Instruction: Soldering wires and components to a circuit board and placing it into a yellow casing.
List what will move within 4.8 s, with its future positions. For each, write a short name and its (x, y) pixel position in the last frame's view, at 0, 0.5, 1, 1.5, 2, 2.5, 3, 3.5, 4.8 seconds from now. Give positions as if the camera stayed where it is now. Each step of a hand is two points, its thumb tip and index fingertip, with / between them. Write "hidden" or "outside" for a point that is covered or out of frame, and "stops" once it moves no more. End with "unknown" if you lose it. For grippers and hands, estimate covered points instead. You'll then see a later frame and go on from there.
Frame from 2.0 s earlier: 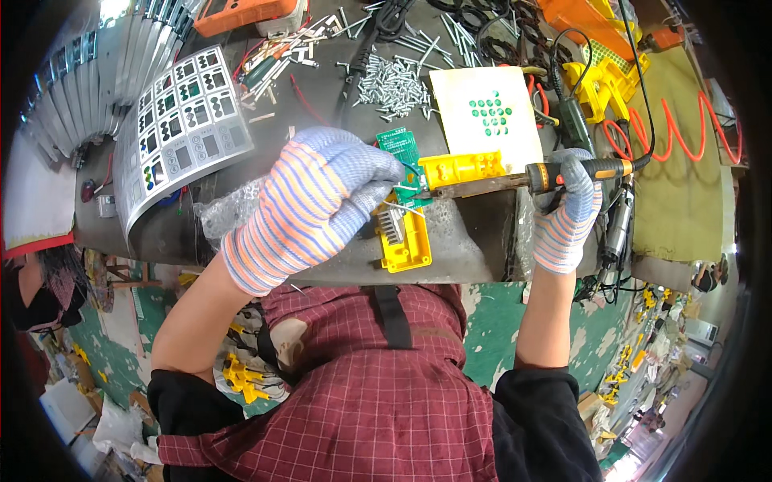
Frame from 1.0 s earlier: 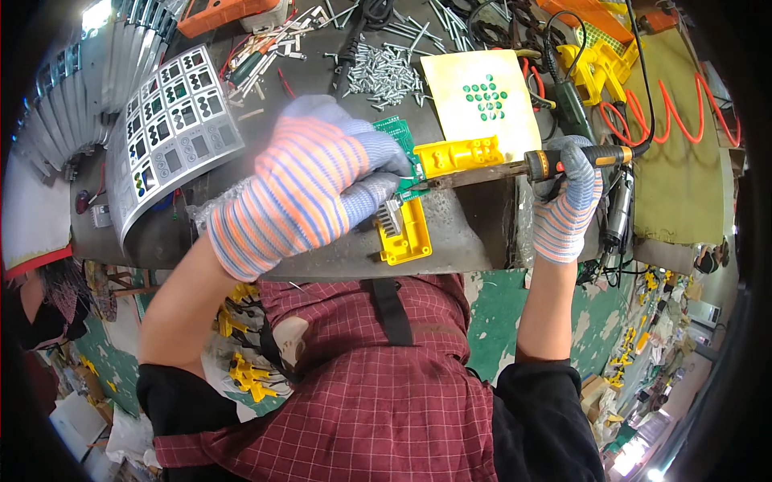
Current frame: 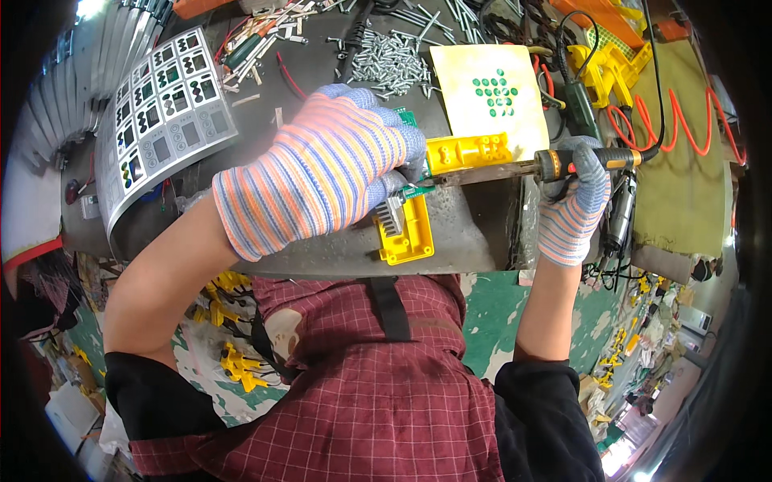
black and orange soldering iron: (545, 166) (549, 167) (536, 157) (529, 142) (524, 146) (556, 164) (544, 158) (541, 157) (545, 150)
green circuit board with wires: (414, 188) (420, 183) (423, 183) (420, 179) (416, 178) (418, 179) (407, 132) (406, 148) (418, 187)
left hand: (394, 185)/(403, 171) (392, 181)/(402, 166) (392, 180)/(404, 167) (384, 186)/(392, 170) (388, 185)/(396, 169) (383, 190)/(396, 172) (382, 187)/(397, 168) (368, 181)/(375, 166) (396, 170)/(408, 146)
right hand: (581, 151)/(577, 143) (587, 150)/(581, 143) (564, 138)/(556, 133) (550, 124)/(544, 116) (545, 135)/(542, 120) (588, 153)/(580, 136) (576, 143)/(573, 129) (573, 141)/(571, 127) (576, 136)/(571, 125)

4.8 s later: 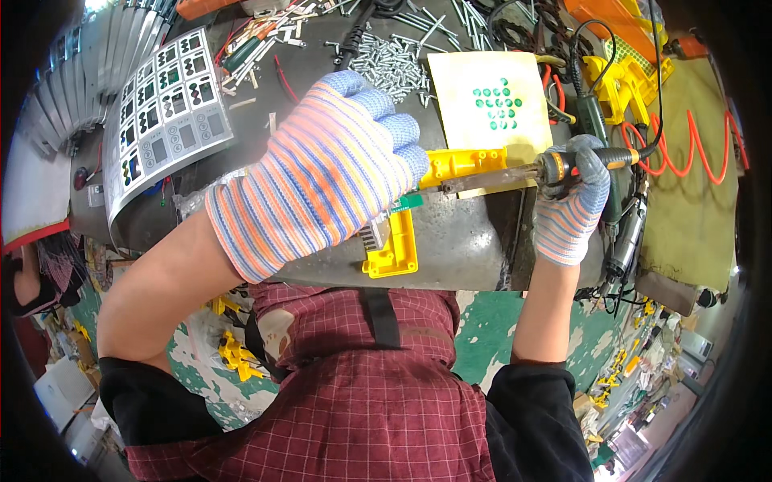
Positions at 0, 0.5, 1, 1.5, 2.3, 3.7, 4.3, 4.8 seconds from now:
black and orange soldering iron: (549, 167) (540, 156) (538, 157) (529, 139) (605, 152) hidden hidden hidden
green circuit board with wires: (408, 200) (408, 198) (409, 201) (411, 198) (414, 196) (397, 164) (410, 195) (406, 186)
left hand: (386, 182)/(400, 158) (389, 179)/(405, 156) (390, 182)/(403, 158) (390, 178)/(401, 156) (395, 183)/(404, 160) (342, 200)/(363, 175) (387, 179)/(392, 157) (377, 180)/(387, 153)
right hand: (583, 155)/(579, 142) (567, 137)/(563, 129) (568, 130)/(561, 127) (552, 102)/(545, 109) (637, 134)/(623, 130) (461, 233)/(464, 210) (424, 215)/(430, 205) (421, 213)/(426, 210)

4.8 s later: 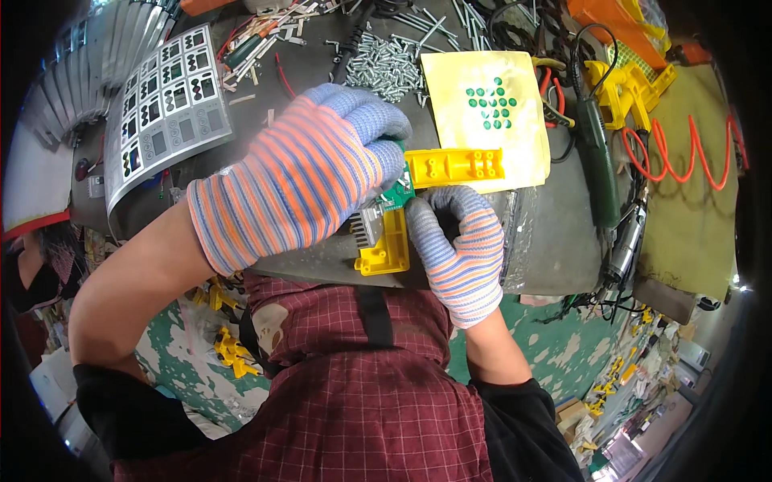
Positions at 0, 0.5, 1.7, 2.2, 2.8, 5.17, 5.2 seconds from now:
green circuit board with wires: (399, 187) (386, 158) (379, 180) (381, 181) (390, 194) (383, 177) (382, 178)
finned metal heat sink: (367, 228) (367, 228) (371, 257) (374, 260) (367, 258) (386, 250) (386, 250)
bubble-wrapped heating plate: hidden (185, 209) (226, 203) (226, 203) (215, 193) (236, 197) (236, 197)
left hand: (371, 181)/(381, 154) (292, 153)/(298, 135) (360, 155)/(370, 133) (372, 157)/(372, 131) (323, 224)/(354, 203) (350, 203)/(363, 135) (350, 203)/(363, 135)
right hand: (414, 214)/(420, 212) (372, 264)/(358, 213) (378, 285)/(364, 232) (381, 293)/(372, 239) (446, 260)/(450, 252) (404, 285)/(385, 233) (405, 285)/(383, 232)

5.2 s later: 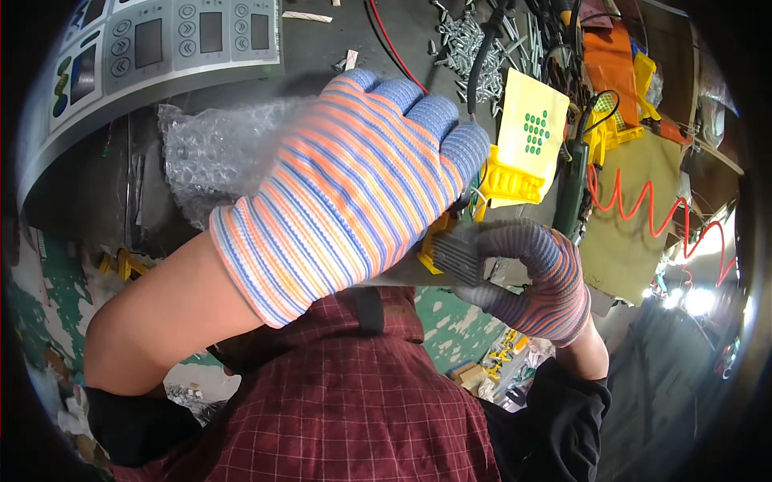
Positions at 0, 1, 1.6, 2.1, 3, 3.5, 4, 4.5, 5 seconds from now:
finned metal heat sink: (458, 258) (454, 252) (456, 252) (447, 260) (444, 261) (449, 260) (436, 257) hidden hidden
bubble-wrapped heating plate: (233, 157) (233, 157) (233, 157) (233, 157) (233, 157) (233, 157) (233, 157) (264, 152) (253, 174)
left hand: (407, 194)/(460, 130) (416, 192)/(454, 121) (420, 193)/(453, 125) (411, 203)/(455, 135) (423, 179)/(451, 127) (421, 182)/(453, 129) (404, 189)/(445, 124) (577, 312)/(599, 282) (535, 275)/(536, 262)
right hand: (467, 290)/(471, 244) (449, 282)/(464, 235) (443, 281)/(467, 240) (446, 288)/(471, 244) (449, 290)/(459, 248) (441, 290)/(456, 242) (427, 282)/(442, 235) (354, 200)/(380, 117) (319, 225)/(357, 112)

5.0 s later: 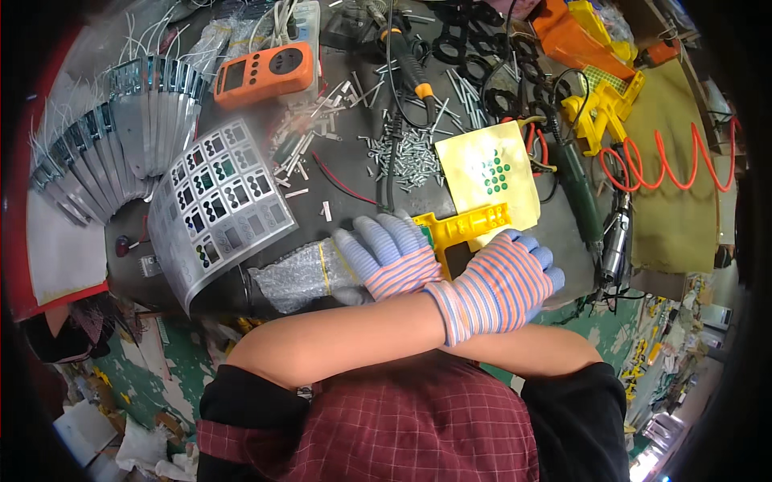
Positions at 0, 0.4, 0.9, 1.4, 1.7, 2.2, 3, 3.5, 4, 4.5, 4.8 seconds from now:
yellow T-shaped plastic casing: (440, 234) (440, 233) (445, 240) (436, 227) (436, 225) (436, 225) (442, 243) (443, 225) (433, 202) (441, 202) (444, 222)
green circuit board with wires: hidden hidden (430, 263) (421, 253) (421, 253) (420, 255) (423, 260) (427, 240) hidden hidden hidden
finned metal heat sink: hidden hidden (417, 301) (417, 301) (417, 301) (417, 301) (417, 301) (410, 258) (404, 214) (405, 198) (413, 208)
bubble-wrapped heating plate: (308, 275) (304, 274) (281, 291) (291, 280) (292, 278) (292, 278) (292, 282) (359, 241) (386, 215) (387, 205) (393, 213)
left hand: (536, 295)/(536, 283) (528, 273)/(531, 256) (379, 279)/(401, 247) (381, 272)/(406, 240) (380, 274)/(407, 242) (378, 280)/(404, 244) (386, 289)/(409, 262) (380, 270)/(392, 210) (399, 231)/(417, 159) (384, 208)/(412, 147) (380, 223)/(422, 164)
right hand: (344, 296)/(340, 233) (342, 288)/(341, 235) (480, 257)/(484, 244) (442, 253)/(438, 230) (441, 257)/(435, 232) (440, 260)/(429, 231) (483, 222)/(480, 201) (440, 293)/(439, 256) (414, 232)/(410, 197) (413, 213)/(412, 192) (420, 232)/(420, 213)

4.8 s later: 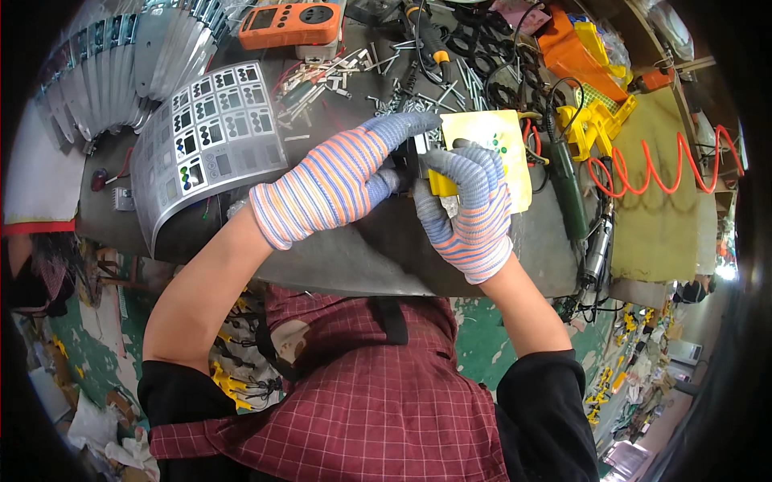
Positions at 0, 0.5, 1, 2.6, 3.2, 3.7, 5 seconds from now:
black and orange soldering iron: (437, 48) (437, 48) (437, 48) (555, 100) (534, 210) (530, 212) (583, 171)
yellow T-shaped plastic casing: (442, 182) (453, 211) (450, 204) stops
finned metal heat sink: (417, 154) (418, 263) hidden (417, 253) stops
bubble-wrapped heating plate: (394, 161) (301, 215) (298, 214) (290, 212) stops
left hand: (379, 173)/(428, 118) (391, 255)/(412, 247) (393, 260)/(415, 255) (404, 221)/(408, 206) (410, 223)/(415, 206) (412, 224)/(415, 207) (411, 225)/(418, 212)
right hand: (419, 184)/(426, 154) (423, 291)/(439, 276) (439, 243)/(443, 226) (578, 95)/(564, 85) (572, 187)/(559, 183) (568, 190)/(560, 184) (615, 156)/(604, 156)

